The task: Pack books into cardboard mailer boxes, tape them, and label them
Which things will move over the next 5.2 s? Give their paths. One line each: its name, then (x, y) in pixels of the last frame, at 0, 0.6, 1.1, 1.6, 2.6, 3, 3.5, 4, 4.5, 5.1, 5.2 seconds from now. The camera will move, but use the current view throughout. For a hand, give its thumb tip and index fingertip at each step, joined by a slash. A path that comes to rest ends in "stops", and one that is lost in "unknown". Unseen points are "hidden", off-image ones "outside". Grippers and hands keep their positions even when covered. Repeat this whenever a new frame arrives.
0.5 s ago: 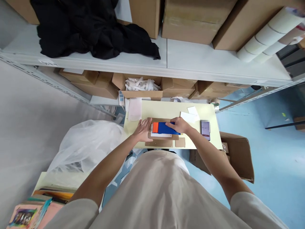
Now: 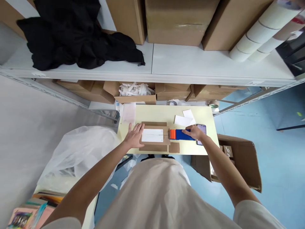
small brown cardboard mailer box: (154, 137) (155, 134) (154, 135) (154, 136) (149, 135) (151, 133) (152, 134) (150, 133) (151, 138) (150, 130) (152, 130)
blue and orange tape dispenser: (181, 134) (190, 136) (180, 136) (183, 134) stops
left hand: (145, 145)/(145, 124) (172, 145)/(171, 127) (173, 145)/(171, 136) (175, 141)/(173, 126) (136, 139)/(136, 130) (139, 127)/(142, 126) (137, 146)/(136, 139) (132, 128)/(130, 122) (145, 147)/(138, 132) (137, 134)/(134, 123) (126, 127)/(127, 122)
right hand: (182, 131)/(190, 135) (189, 133)/(196, 137) (177, 132)/(182, 131) (186, 133)/(188, 137) (166, 142)/(167, 130) (167, 127)/(168, 127) (161, 151)/(168, 139) (175, 133)/(179, 127) (164, 145)/(170, 135) (159, 141)/(172, 126) (159, 141)/(172, 127)

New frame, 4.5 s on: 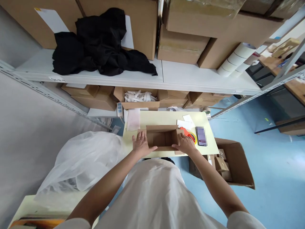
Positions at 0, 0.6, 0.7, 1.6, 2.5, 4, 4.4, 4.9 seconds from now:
small brown cardboard mailer box: (162, 138) (161, 132) (161, 133) (159, 133) (159, 133) (159, 128) (159, 128) (160, 130)
thin pale pink booklet: (133, 119) (133, 119) (133, 119) (132, 117) (161, 132) (159, 127) (159, 127) hidden
left hand: (156, 147)/(147, 134) (148, 136)/(144, 125) (137, 129)/(137, 125) (128, 127)/(127, 123) (151, 130)/(155, 128) (145, 135)/(146, 131) (147, 133)/(140, 128) (149, 134)/(145, 126)
right hand: (173, 144)/(177, 136) (168, 142)/(178, 128) (168, 142)/(177, 128) (167, 142)/(177, 128) (166, 143)/(175, 127) (175, 134)/(172, 133) (174, 131)/(173, 114) (172, 135)/(170, 126)

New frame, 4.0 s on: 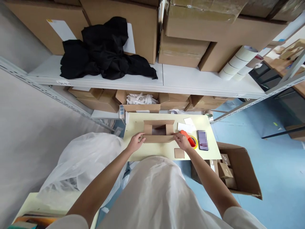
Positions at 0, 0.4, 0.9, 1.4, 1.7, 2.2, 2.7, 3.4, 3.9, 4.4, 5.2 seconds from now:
small brown cardboard mailer box: (159, 131) (159, 131) (160, 133) (161, 133) (159, 137) (159, 141) (158, 140) (157, 140) (157, 140) (159, 139) (161, 136)
blue and orange tape dispenser: (190, 140) (190, 140) (190, 140) (190, 138) (188, 139) (169, 132) (171, 135) (171, 136) (172, 137) (172, 137) (186, 139)
left hand: (145, 138)/(146, 134) (146, 136)/(140, 131) (149, 137)/(145, 129) (160, 141)/(159, 130) (158, 144)/(158, 133) (156, 148)/(158, 137) (159, 141)/(156, 133) (147, 134)/(147, 137) (141, 137)/(140, 140) unknown
right hand: (175, 138)/(172, 136) (174, 135)/(174, 118) (171, 138)/(170, 130) (184, 141)/(185, 136) (185, 144)/(186, 143) (170, 126)/(177, 132) (171, 129)/(177, 135) (172, 133)/(179, 137) (172, 134)/(180, 138) (173, 134)/(180, 138) (185, 136)/(192, 141)

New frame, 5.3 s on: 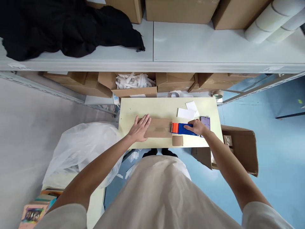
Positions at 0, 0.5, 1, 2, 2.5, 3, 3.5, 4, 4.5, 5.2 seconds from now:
blue and orange tape dispenser: (184, 129) (184, 129) (188, 129) (191, 130) (190, 131) (190, 131) (190, 131) (190, 131) (190, 129) (187, 126)
left hand: (149, 138)/(152, 119) (173, 139)/(171, 119) (172, 140)/(176, 128) (148, 129)/(144, 117) (143, 137)/(139, 124) (140, 126)/(136, 117) (140, 128)/(141, 123) (145, 125)/(138, 114) (165, 134)/(167, 116) (187, 119)/(185, 118)
right hand: (183, 127)/(190, 131) (184, 127)/(191, 130) (185, 127)/(193, 128) (186, 136)/(187, 133) (167, 139)/(170, 127) (170, 126)/(169, 123) (165, 129)/(164, 125) (169, 126)/(173, 121) (183, 134)/(186, 133) (190, 132)/(187, 131)

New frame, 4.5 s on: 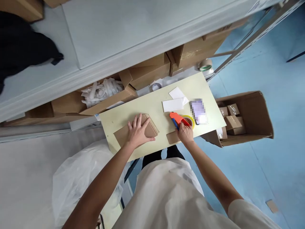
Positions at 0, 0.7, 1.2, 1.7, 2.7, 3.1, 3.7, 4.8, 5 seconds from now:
blue and orange tape dispenser: (182, 122) (172, 125) (172, 126) (171, 120) (170, 136) (169, 144) (157, 118) (161, 127) (162, 129)
left hand: (154, 139)/(149, 119) (167, 119)/(167, 117) (162, 109)/(165, 117) (160, 111)/(155, 113) (153, 127)/(157, 119) (145, 133)/(149, 126) (144, 130)/(146, 112) (143, 125)/(136, 111) (138, 125)/(123, 115)
right hand: (176, 129)/(180, 127) (178, 131)/(176, 129) (177, 131)/(176, 131) (176, 118)/(175, 127) (170, 133)/(168, 141) (169, 136)/(165, 141) (158, 108)/(158, 112) unknown

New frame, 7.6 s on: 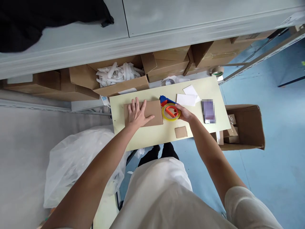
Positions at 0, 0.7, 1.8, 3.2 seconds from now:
blue and orange tape dispenser: (170, 109) (181, 123) (186, 104) outside
left hand: (154, 117)/(144, 101) (159, 116)/(152, 100) (147, 124)/(143, 114) (138, 134)/(133, 123)
right hand: (175, 107)/(171, 106) (186, 122)/(178, 114) (207, 111)/(194, 92) (161, 129)/(163, 112)

